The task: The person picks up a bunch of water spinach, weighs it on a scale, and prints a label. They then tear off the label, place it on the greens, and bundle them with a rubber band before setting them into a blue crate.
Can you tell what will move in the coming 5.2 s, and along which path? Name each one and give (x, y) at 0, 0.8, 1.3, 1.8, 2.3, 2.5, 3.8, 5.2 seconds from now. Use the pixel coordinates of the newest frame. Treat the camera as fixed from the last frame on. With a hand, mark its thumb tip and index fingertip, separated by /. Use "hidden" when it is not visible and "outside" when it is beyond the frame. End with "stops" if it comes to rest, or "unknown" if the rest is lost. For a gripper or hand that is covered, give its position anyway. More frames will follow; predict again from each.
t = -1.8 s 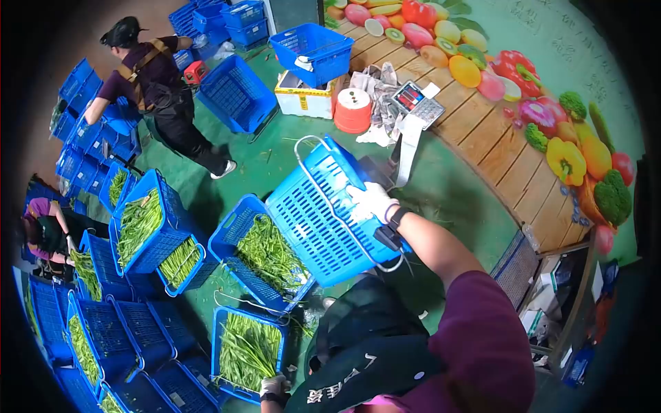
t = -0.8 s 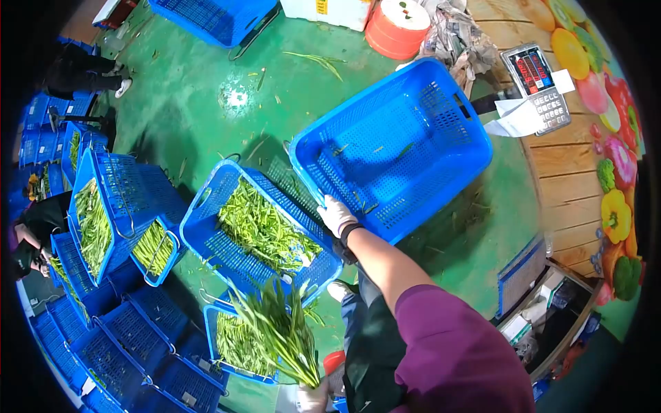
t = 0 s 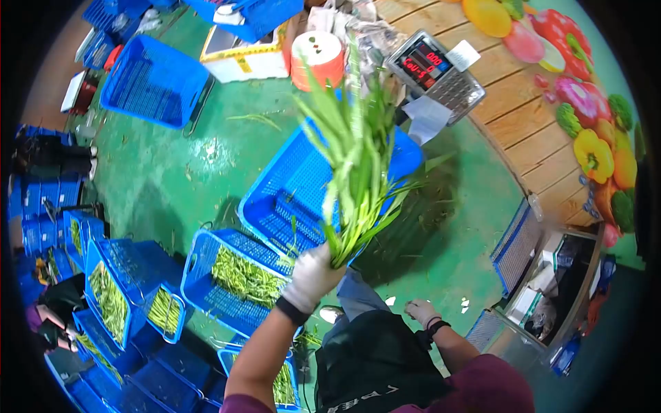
small bunch of water spinach: (353, 170) (338, 213) stops
large bunch of water spinach: (281, 384) (281, 384) (281, 384) (281, 384) (273, 365) (270, 366) (271, 374) outside
left hand: (345, 260)/(342, 244) outside outside (288, 410)/(287, 403) (254, 354)/(255, 351) (252, 358)/(252, 353) (272, 399)/(274, 393) outside
right hand: (407, 306)/(407, 308) (366, 290)/(370, 294) (310, 391)/(304, 382) (245, 374)/(234, 368) (249, 351)/(241, 344) (252, 362)/(251, 353) (277, 390)/(277, 388) outside

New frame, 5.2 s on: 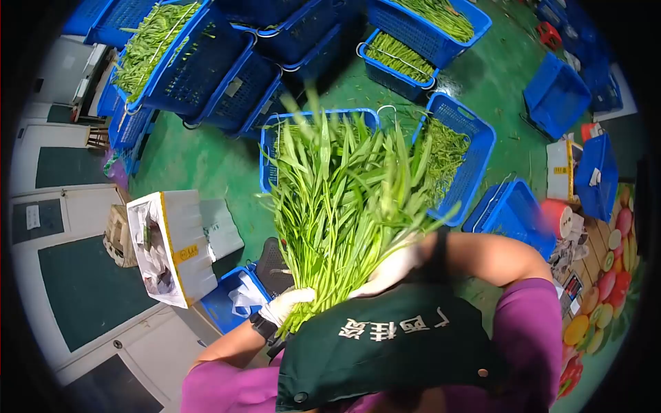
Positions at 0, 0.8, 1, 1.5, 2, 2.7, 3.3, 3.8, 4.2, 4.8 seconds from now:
large bunch of water spinach: (341, 212) (363, 225) (360, 220) (356, 220) (350, 222) (335, 237) (435, 202) (541, 249) (506, 238) (505, 236)
left hand: (315, 295)/(331, 283) (326, 295)/(339, 279) (325, 295)/(338, 278) (328, 303)/(336, 268) (322, 314)/(331, 274) (305, 322)/(319, 292) (418, 263)/(417, 251) (538, 247)/(536, 244) (498, 219)/(503, 212) (499, 217)/(503, 193)
right hand: (365, 299)/(359, 299) (439, 237)/(440, 236) (420, 248)/(418, 242) (455, 157)/(449, 127) (406, 290)/(369, 260) (427, 322)/(443, 313) (444, 231)/(424, 231) (533, 248)/(531, 242) (506, 232)/(498, 230) (505, 206)/(499, 204)

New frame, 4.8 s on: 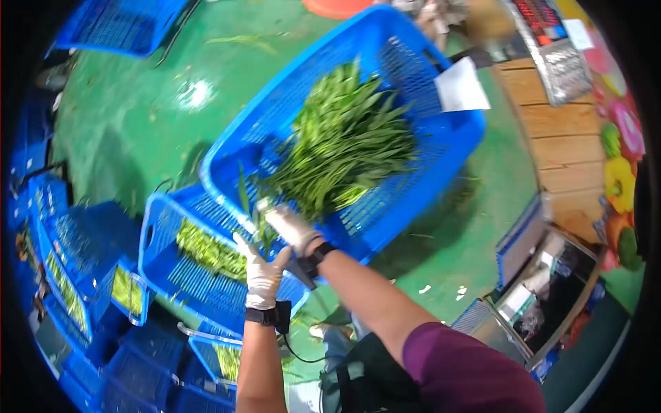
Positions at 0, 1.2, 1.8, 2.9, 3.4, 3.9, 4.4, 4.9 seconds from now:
left hand: (287, 250)/(236, 233) (320, 333)/(313, 317) outside unknown
right hand: (267, 212)/(267, 211) (451, 97)/(447, 99) (532, 411)/outside unknown

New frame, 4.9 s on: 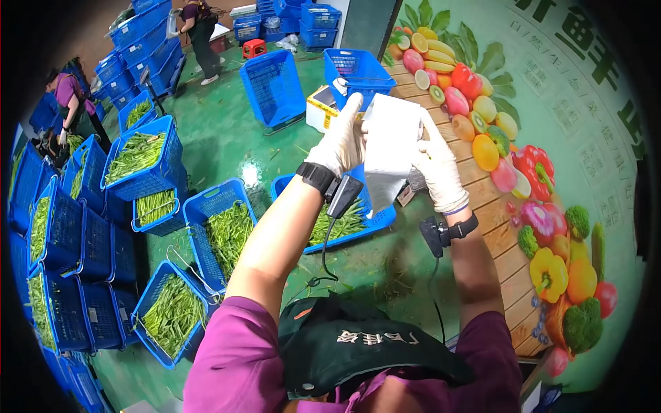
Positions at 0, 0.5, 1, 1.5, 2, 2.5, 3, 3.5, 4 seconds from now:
long white label strip: (390, 145) (372, 171) (364, 175) (395, 160) (380, 166) (355, 162) (352, 172) (346, 177) (340, 185)
small white label: hidden hidden hidden hidden (455, 161) (432, 126) (437, 157) (428, 133) (398, 140)
left hand: (367, 98)/(390, 106) (372, 131)/(385, 129) (362, 137)/(370, 133) (391, 142)/(396, 145) (356, 155)/(357, 157) (349, 154)/(346, 159) (343, 162)/(340, 166) (332, 171)/(328, 175) (327, 180)/(325, 184)
right hand: (411, 152)/(422, 115) (403, 145)/(412, 120) (381, 165)/(387, 135) (404, 152)/(402, 144) (464, 161)/(461, 157) (428, 122)/(428, 113) (437, 153)/(437, 156) (434, 137)/(435, 139) (402, 146)/(400, 139)

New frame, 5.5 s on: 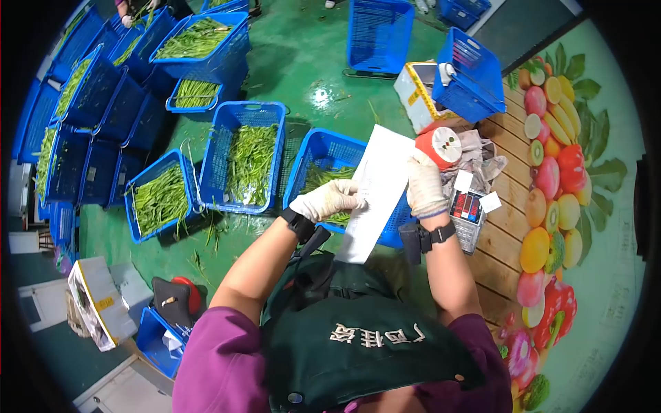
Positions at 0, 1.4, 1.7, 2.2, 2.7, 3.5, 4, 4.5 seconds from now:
long white label strip: (377, 191) (377, 194) (377, 193) (369, 165) (397, 127) (387, 142) (387, 163) (379, 184)
small white label: hidden hidden hidden hidden hidden hidden (446, 223) (480, 248)
left hand: (366, 206)/(373, 195) (350, 213)/(371, 192) (349, 213)/(369, 192) (343, 97)/(372, 102) (391, 124)/(392, 100) (389, 110)/(396, 107) (373, 140)/(384, 138) (369, 164)/(372, 159)
right hand: (400, 160)/(396, 149) (413, 119)/(411, 115) (414, 117)/(409, 112) (379, 189)/(380, 187) (423, 123)/(421, 105) (411, 158)/(428, 120) (451, 228)/(453, 218) (481, 247)/(489, 243)

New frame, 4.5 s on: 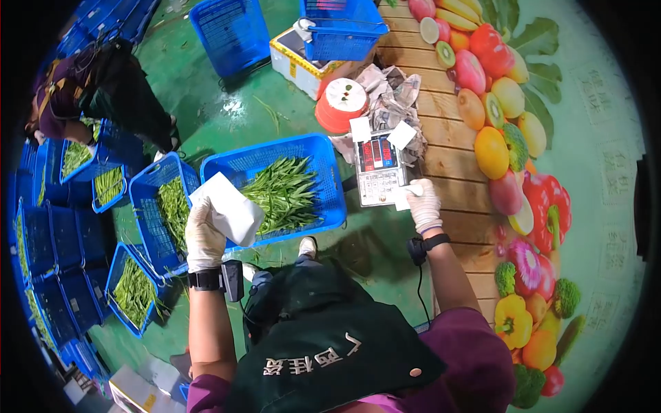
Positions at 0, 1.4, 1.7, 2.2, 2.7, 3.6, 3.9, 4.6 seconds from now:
long white label strip: (227, 209) (222, 191) (214, 172) (224, 172) (238, 173) (217, 191) (198, 196) (230, 166)
small white label: (404, 197) (350, 167) stops
small white label: hidden hidden hidden hidden hidden (348, 198) (359, 187) (343, 191)
left hand: (203, 200)/(210, 189) (199, 176)/(210, 171) (190, 140)/(198, 140) (227, 160)/(228, 158) (244, 174)/(244, 174) (197, 186)/(202, 185) (179, 194)/(183, 193) (220, 166)/(227, 159)
right hand: (407, 193)/(414, 185) (294, 153)/(286, 149) (235, 196)/(230, 189) (241, 188)/(234, 167) (246, 189)/(240, 184) (351, 201)/(350, 194) (362, 188)/(360, 183) (247, 215)/(249, 207)

